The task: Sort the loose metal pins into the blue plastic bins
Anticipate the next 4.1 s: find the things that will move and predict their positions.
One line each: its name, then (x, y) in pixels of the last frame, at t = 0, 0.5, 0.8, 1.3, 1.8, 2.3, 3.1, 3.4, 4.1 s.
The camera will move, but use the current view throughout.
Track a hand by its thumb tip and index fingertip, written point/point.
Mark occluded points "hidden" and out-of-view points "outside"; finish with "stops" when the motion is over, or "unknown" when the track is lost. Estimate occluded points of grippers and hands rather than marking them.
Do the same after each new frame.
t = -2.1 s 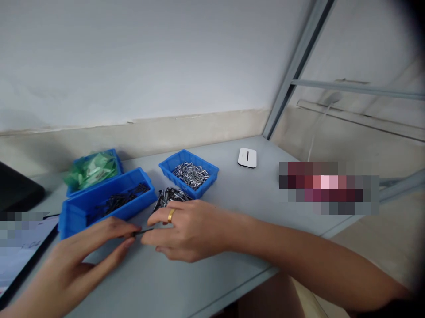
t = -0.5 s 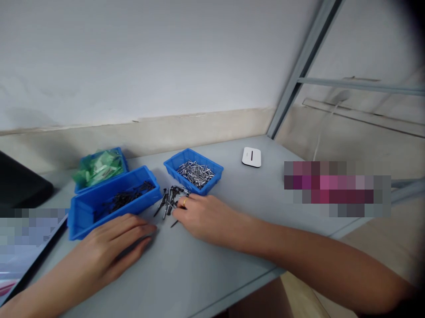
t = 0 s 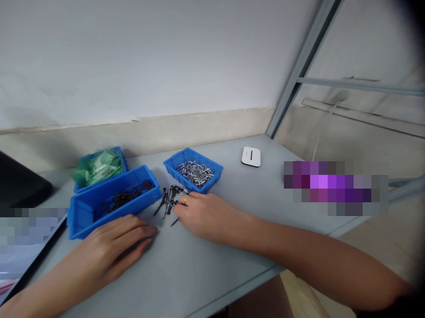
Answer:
black metal pin: (176, 222) (175, 220) (174, 220) (168, 220) (166, 224) (165, 226) (166, 224) stops
right hand: (187, 212)/(183, 218) (188, 212)/(184, 218) (186, 213)/(184, 219) (177, 216)/(178, 218) (175, 218)/(177, 219) (171, 223)/(175, 222) stops

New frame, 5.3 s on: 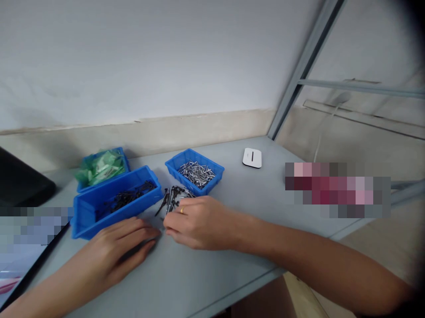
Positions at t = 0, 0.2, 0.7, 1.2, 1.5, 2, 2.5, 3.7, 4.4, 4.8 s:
black metal pin: (167, 229) (167, 229) hidden hidden hidden hidden (158, 238) (116, 195) hidden hidden
left hand: (151, 245)/(160, 241) (152, 244)/(160, 240) (151, 244)/(160, 241) (158, 245)/(161, 246) (156, 239)/(157, 245) (152, 251)/(156, 254) (149, 245)/(157, 246) (106, 204)/(106, 195) (130, 227)/(141, 214) (150, 242)/(161, 236)
right hand: (165, 230)/(175, 229) (165, 230)/(175, 229) (165, 231)/(174, 230) (159, 237)/(167, 239) (161, 234)/(167, 241) (159, 240)/(163, 245) (157, 243)/(171, 234) (179, 217)/(179, 218) (186, 214)/(177, 220) (159, 244)/(154, 247)

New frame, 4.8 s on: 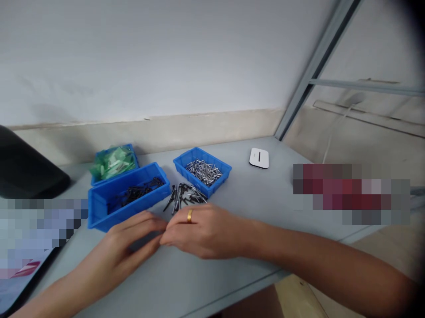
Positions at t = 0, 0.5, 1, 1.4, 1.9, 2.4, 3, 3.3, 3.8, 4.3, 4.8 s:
silver metal pin: hidden (168, 223) (167, 219) (167, 216) (167, 217) (167, 218) (167, 218) (168, 217) (165, 228) stops
left hand: (159, 236)/(169, 231) (158, 229)/(161, 232) (155, 226)/(158, 228) (149, 225)/(154, 224) (151, 227)/(156, 227) (151, 227)/(157, 228) (152, 227)/(158, 229) (153, 226)/(157, 228) (160, 230)/(164, 230) (166, 237)/(165, 245) (165, 237)/(166, 246)
right hand: (170, 238)/(164, 240) (171, 225)/(177, 223) (173, 220)/(181, 221) (174, 215)/(182, 218) (176, 217)/(183, 219) (175, 218)/(184, 219) (175, 217)/(183, 218) (175, 215)/(179, 216) (166, 231)/(174, 228) (168, 235)/(154, 227) (174, 230)/(173, 234)

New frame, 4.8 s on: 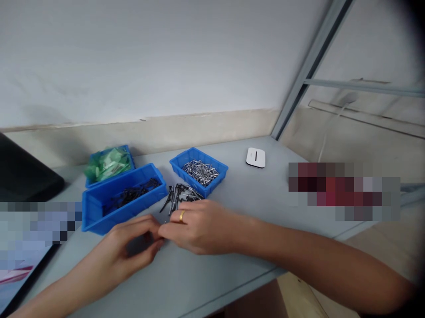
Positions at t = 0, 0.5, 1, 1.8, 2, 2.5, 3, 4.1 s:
silver metal pin: (159, 232) (159, 233) (159, 232) (152, 229) (157, 233) (159, 229) (161, 225) (185, 176)
left hand: (161, 238)/(163, 247) (157, 232)/(158, 241) (160, 231)/(159, 240) (158, 231)/(159, 232) (159, 233)/(161, 235) (162, 234)/(161, 242) (161, 229)/(163, 230) (156, 227)/(159, 224)
right hand: (170, 231)/(170, 235) (176, 221)/(177, 228) (174, 224)/(179, 228) (168, 225)/(175, 221) (161, 232)/(170, 226) (166, 230)/(169, 233) (162, 233)/(175, 230) (194, 179)/(198, 184)

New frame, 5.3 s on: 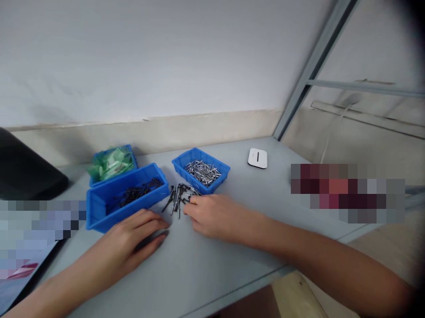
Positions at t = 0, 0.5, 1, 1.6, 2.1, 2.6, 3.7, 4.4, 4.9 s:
black metal pin: hidden hidden hidden hidden (168, 250) hidden (169, 229) stops
left hand: (162, 236)/(170, 232) (166, 243)/(169, 246) (162, 234)/(167, 236) (164, 238)/(162, 246) (166, 250)/(171, 258) unknown
right hand: (194, 215)/(191, 220) (173, 242)/(161, 249) (176, 225)/(176, 230) (163, 246)/(175, 239) (165, 251)/(157, 239) (171, 243)/(169, 246) (178, 226)/(184, 228) (176, 230)/(187, 231) (176, 230)/(185, 231)

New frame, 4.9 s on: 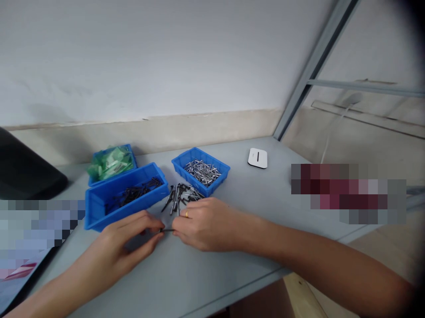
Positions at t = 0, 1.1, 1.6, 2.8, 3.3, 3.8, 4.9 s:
left hand: (160, 233)/(164, 235) (160, 234)/(164, 236) (161, 236)/(164, 239) (167, 240)/(157, 254) (166, 240)/(168, 248) (162, 238)/(163, 240) (158, 229)/(162, 236)
right hand: (175, 230)/(184, 231) (175, 230)/(185, 231) (167, 237)/(178, 236) (166, 245)/(166, 245) (169, 236)/(159, 232) (170, 227)/(181, 227) (169, 237)/(180, 234)

